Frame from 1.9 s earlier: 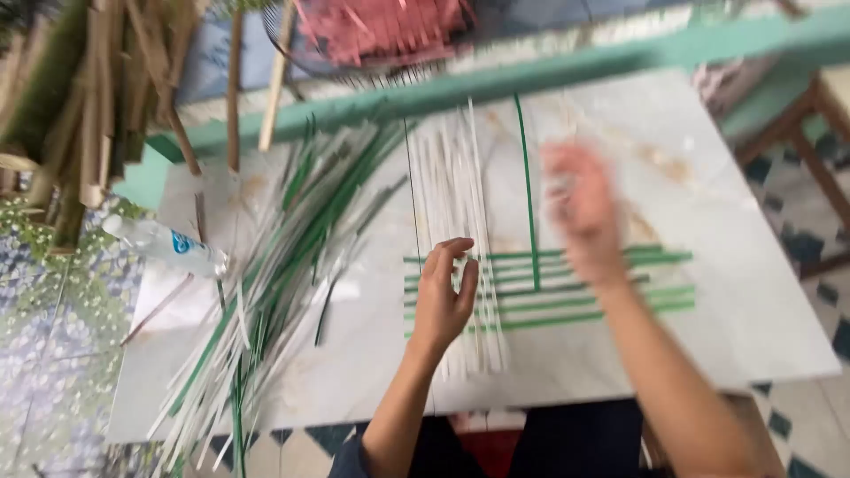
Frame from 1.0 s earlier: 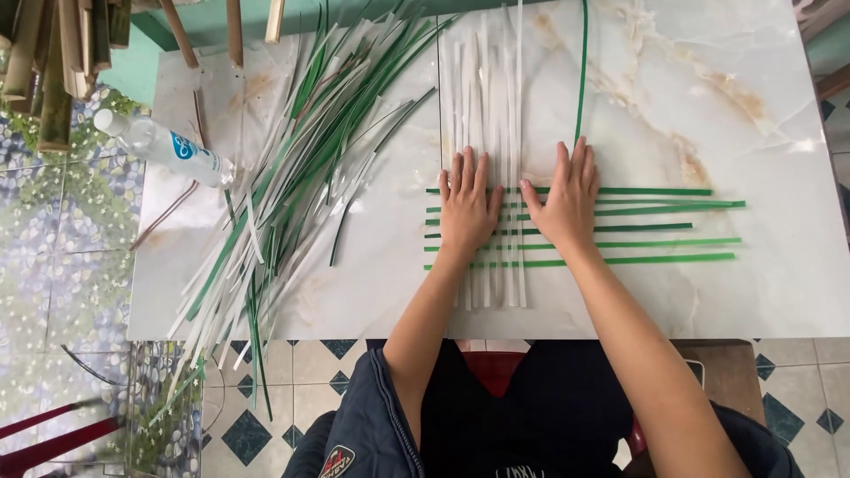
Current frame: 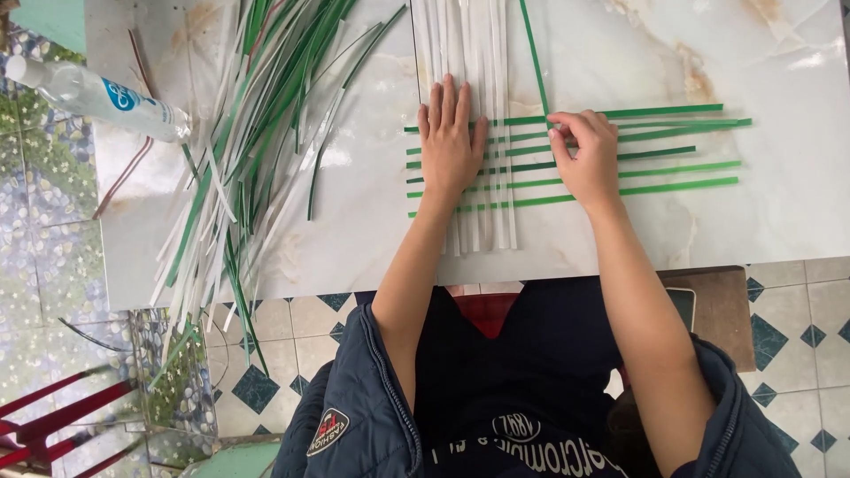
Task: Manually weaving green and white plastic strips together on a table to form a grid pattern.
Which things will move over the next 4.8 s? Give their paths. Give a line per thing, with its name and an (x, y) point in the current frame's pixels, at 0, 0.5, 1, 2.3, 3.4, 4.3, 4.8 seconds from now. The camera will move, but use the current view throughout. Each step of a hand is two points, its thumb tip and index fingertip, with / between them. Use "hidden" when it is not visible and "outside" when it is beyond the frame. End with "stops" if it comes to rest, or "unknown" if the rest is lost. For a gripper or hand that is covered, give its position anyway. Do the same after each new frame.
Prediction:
long green plastic strip: (535, 56) (542, 80) (542, 80) (539, 57) (543, 97) stops
left hand: (483, 119)/(465, 85) (482, 120)/(467, 87) (518, 164)/(516, 121) (523, 169)/(513, 129) (508, 290)/(496, 276) (512, 299)/(511, 301) (516, 314)/(512, 316)
right hand: (555, 131)/(549, 122) (583, 125)/(576, 123) (585, 156)/(558, 147) (558, 166)/(566, 144) (469, 343)/(486, 345) outside unknown

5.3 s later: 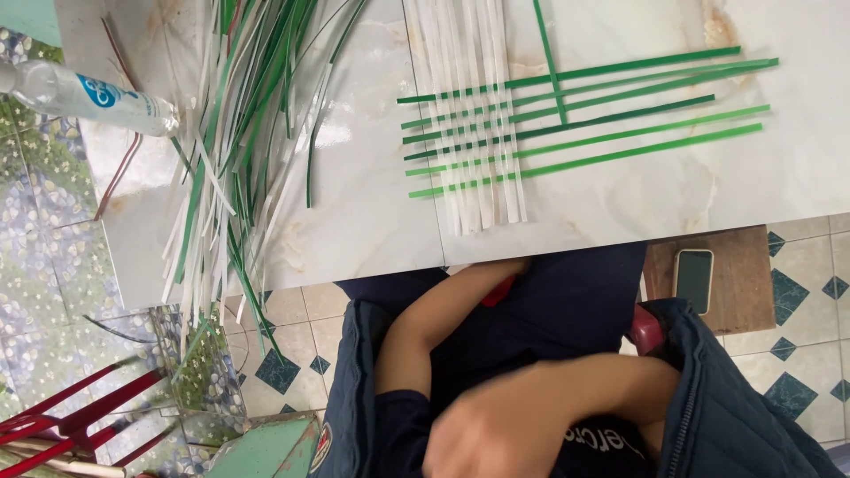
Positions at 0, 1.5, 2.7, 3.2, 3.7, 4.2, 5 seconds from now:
long green plastic strip: (547, 50) (569, 55) (582, 68) (591, 81) (593, 90) (590, 92) (595, 97)
left hand: (552, 298)/(543, 300) (517, 136)/(515, 92) stops
right hand: (481, 477)/outside (566, 61)/(573, 51) (579, 67)/(589, 75) (596, 81)/(615, 60) (612, 179)/(607, 152) (611, 166)/(599, 157) (646, 169)/(638, 152)

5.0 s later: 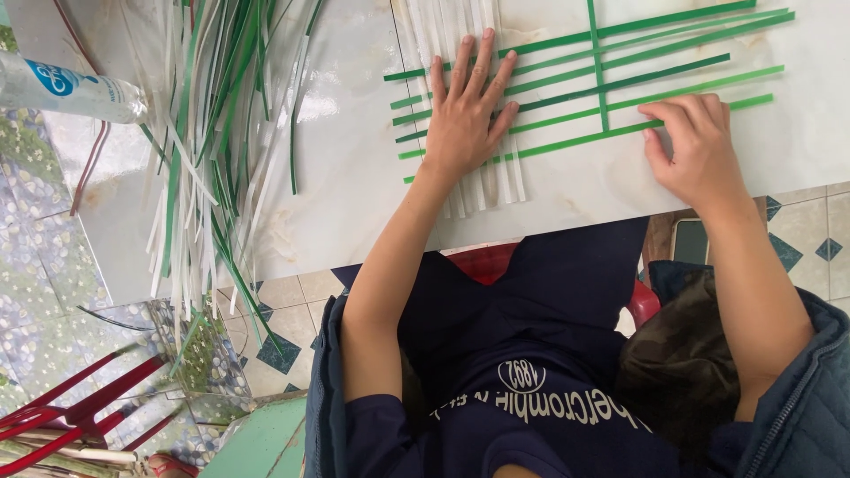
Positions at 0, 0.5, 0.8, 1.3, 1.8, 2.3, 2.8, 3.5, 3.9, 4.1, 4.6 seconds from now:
long green plastic strip: (596, 48) (596, 48) (596, 48) (598, 57) (598, 58) (597, 63) (593, 80) (553, 82) (553, 80) (551, 79) (517, 79)
left hand: (518, 101)/(515, 52) (519, 100)/(516, 53) (518, 100)/(516, 53) (519, 100)/(515, 52) (519, 100)/(515, 52) (518, 100)/(515, 53) (518, 100)/(515, 52) (517, 100)/(514, 53) (518, 100)/(515, 52) (517, 99)/(515, 51) (517, 98)/(499, 42)
right hand: (651, 130)/(643, 111) (656, 127)/(651, 118) (655, 127)/(641, 125) (643, 127)/(610, 115) (638, 127)/(605, 117) (622, 137)/(608, 121) (619, 128)/(603, 118) (559, 120)/(569, 74) (553, 94)/(563, 43) (551, 85)/(554, 39) (520, 91)/(518, 48)

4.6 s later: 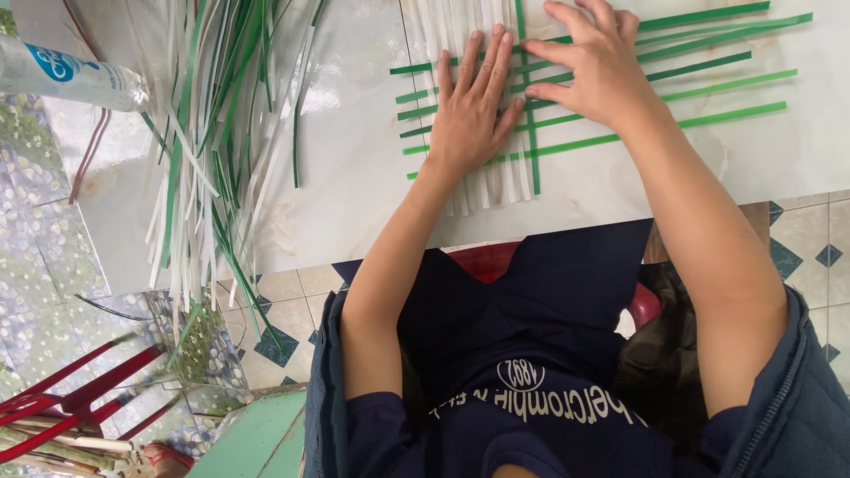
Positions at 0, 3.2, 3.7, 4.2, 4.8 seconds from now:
long green plastic strip: (526, 77) (706, 19) (693, 22) (680, 25) (571, 90)
woven grid of green and white strips: (518, 88) (515, 90) (521, 114) stops
left hand: (526, 97)/(510, 39) (523, 104)/(515, 51) (533, 124)/(521, 69) (493, 119)/(442, 68) (491, 119)/(440, 71)
right hand: (529, 90)/(528, 46) (659, 14)/(658, 21) unknown

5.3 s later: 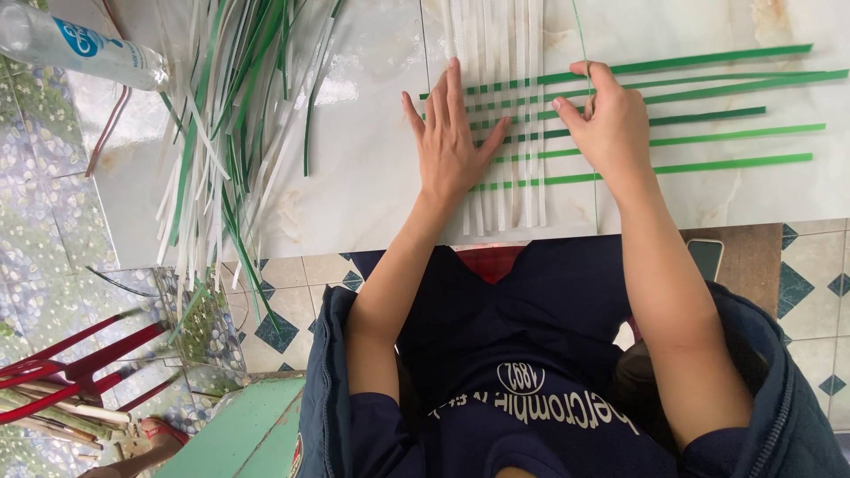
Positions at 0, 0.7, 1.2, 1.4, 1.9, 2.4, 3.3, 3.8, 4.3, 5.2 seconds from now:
long green plastic strip: (590, 86) (564, 94) (559, 97) (553, 100) (576, 95) (575, 92) (577, 90) (574, 97) (567, 79) (605, 29)
left hand: (507, 114)/(453, 65) (460, 126)/(439, 56) (461, 153)/(445, 67) (462, 150)/(444, 68) (462, 149)/(447, 73) (461, 148)/(447, 74) (407, 453)/(352, 431) unknown
right hand: (557, 102)/(572, 74) (549, 119)/(551, 89) (550, 123)/(551, 83) (551, 123)/(549, 83) (548, 127)/(568, 65) (546, 128)/(570, 68) (549, 124)/(570, 52) (545, 125)/(566, 52) (545, 122)/(567, 47) (598, 82)/(589, 69)

